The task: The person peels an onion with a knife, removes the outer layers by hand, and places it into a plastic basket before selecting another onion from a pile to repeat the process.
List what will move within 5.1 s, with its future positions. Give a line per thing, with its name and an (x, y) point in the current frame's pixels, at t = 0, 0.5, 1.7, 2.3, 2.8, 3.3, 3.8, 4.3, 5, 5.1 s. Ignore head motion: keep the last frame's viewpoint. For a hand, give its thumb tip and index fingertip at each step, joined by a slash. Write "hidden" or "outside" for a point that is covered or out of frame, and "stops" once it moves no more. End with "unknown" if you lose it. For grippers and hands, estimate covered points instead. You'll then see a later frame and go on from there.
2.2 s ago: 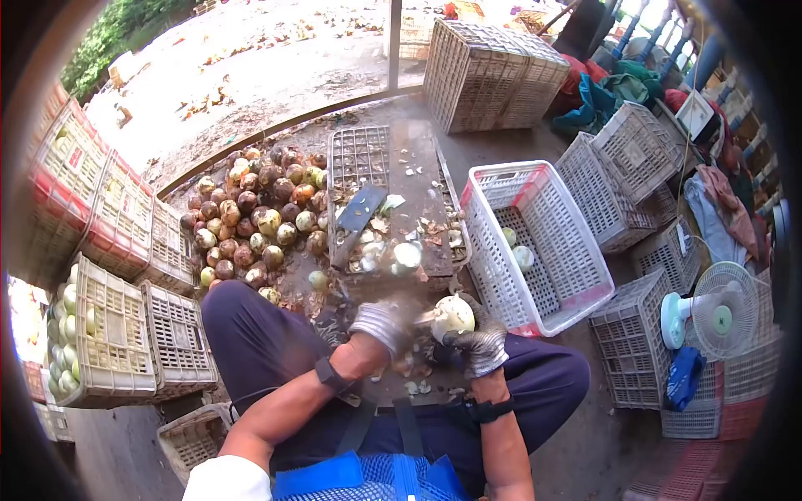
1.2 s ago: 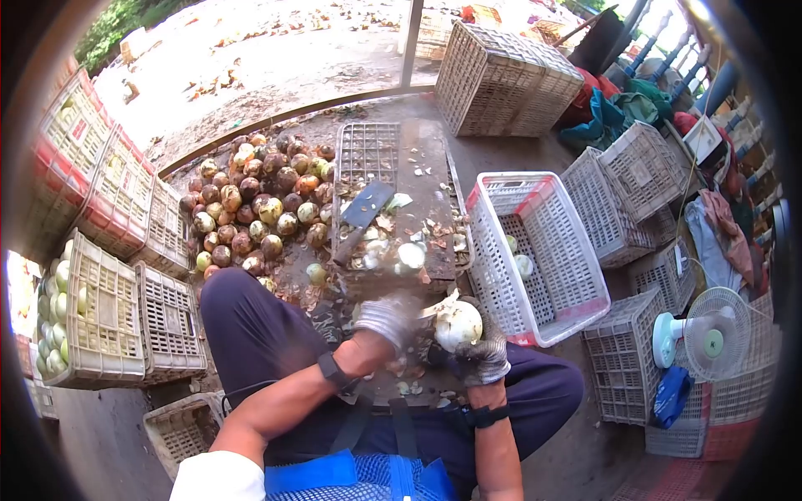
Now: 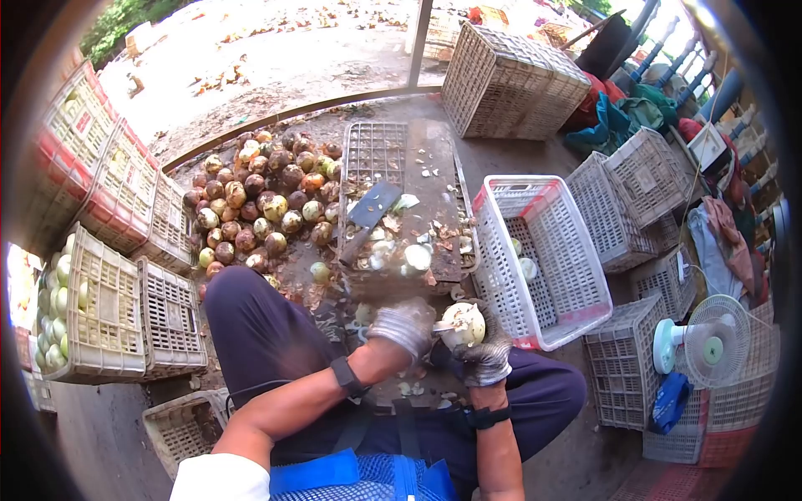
white peeled onion: (462, 326) (478, 323) (472, 324) (473, 332) (469, 335) (469, 336) (463, 340) (468, 333) (456, 342) (458, 342)
curved peeling knife: (440, 327) (445, 305) (445, 339) (434, 293) (436, 336) (435, 331) (431, 308) (427, 280) (393, 249) (379, 239)
left hand: (421, 353)/(422, 323) (424, 350)/(426, 328) (423, 360)/(427, 329) (422, 312)/(420, 299) (426, 337)/(432, 316) (429, 333)/(441, 307) (413, 336)/(413, 320) (436, 330)/(438, 313) (407, 295)/(407, 284) (405, 287)/(406, 274)
right hand: (458, 352)/(468, 304) (481, 355)/(483, 309) (474, 358)/(476, 306) (482, 362)/(476, 307) (470, 364)/(472, 310) (475, 369)/(470, 310) (467, 371)/(465, 309) (466, 367)/(474, 305) (471, 376)/(459, 308) (470, 374)/(462, 310)

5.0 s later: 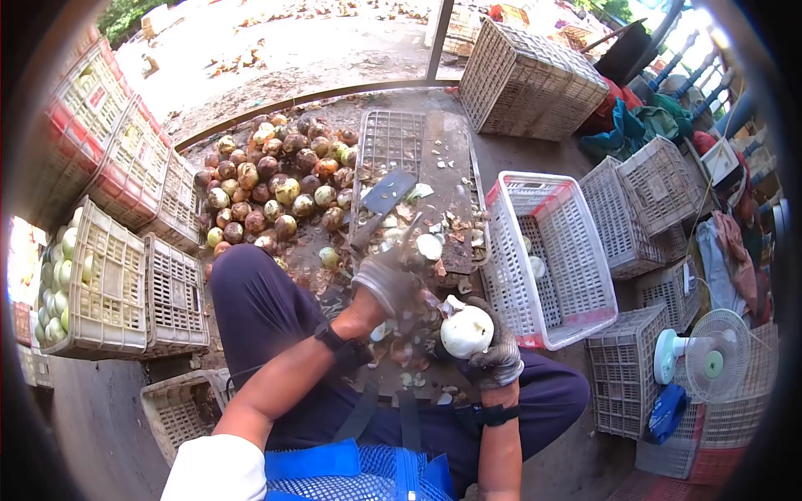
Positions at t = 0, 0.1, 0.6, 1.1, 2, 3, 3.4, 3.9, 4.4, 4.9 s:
white peeled onion: (466, 332) (467, 332) (458, 329) (451, 333) (449, 334) (473, 325) (475, 325) (481, 322) (472, 332) (473, 339)
curved peeling knife: (407, 235) (395, 223) (412, 238) (430, 257) (437, 266) (443, 329) (441, 328) (443, 330) (443, 334) (455, 310)
left hand: (419, 283)/(419, 271) (419, 273)/(420, 260) (411, 297)/(424, 275) (426, 312)/(438, 299) (436, 307)/(442, 295) (427, 336)/(431, 326) (420, 335)/(423, 326) (427, 335)/(431, 327) (426, 332)/(427, 325) (426, 315)/(436, 303)
right hand: (479, 366)/(471, 299) (478, 365)/(472, 300) (461, 366)/(464, 300) (455, 369)/(457, 305) (457, 371)/(454, 306) (473, 353)/(480, 306) (473, 343)/(481, 306) (473, 345)/(490, 305) (476, 361)/(476, 307) (492, 361)/(471, 313)

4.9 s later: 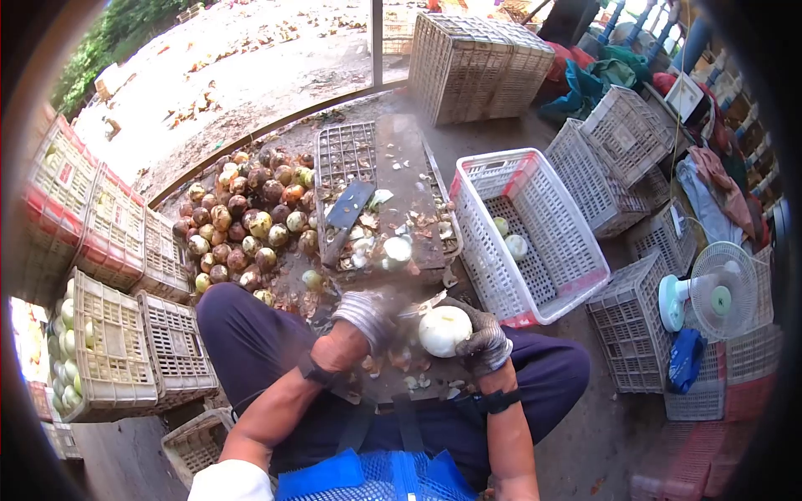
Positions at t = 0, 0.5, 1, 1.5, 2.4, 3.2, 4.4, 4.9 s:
white peeled onion: (445, 331) (462, 313) (462, 311) (455, 310) (450, 316) (440, 316) (445, 316) (448, 312)
curved peeling knife: (425, 306) (347, 247) (360, 260) (359, 256) (348, 279) (359, 251) (362, 274) (382, 288)
left hand: (398, 317)/(405, 303) (398, 288)/(402, 277) (374, 270)/(387, 269) (369, 272)/(378, 271) (362, 290)/(369, 287) (372, 283)/(365, 278) (364, 308)/(363, 308) (372, 333)/(371, 327)
right hand: (466, 350)/(441, 305) (479, 332)/(464, 290) (480, 335)/(466, 293) (471, 330)/(458, 286) (470, 345)/(457, 297) (455, 335)/(443, 291) (460, 332)/(449, 290) (466, 327)/(454, 289)

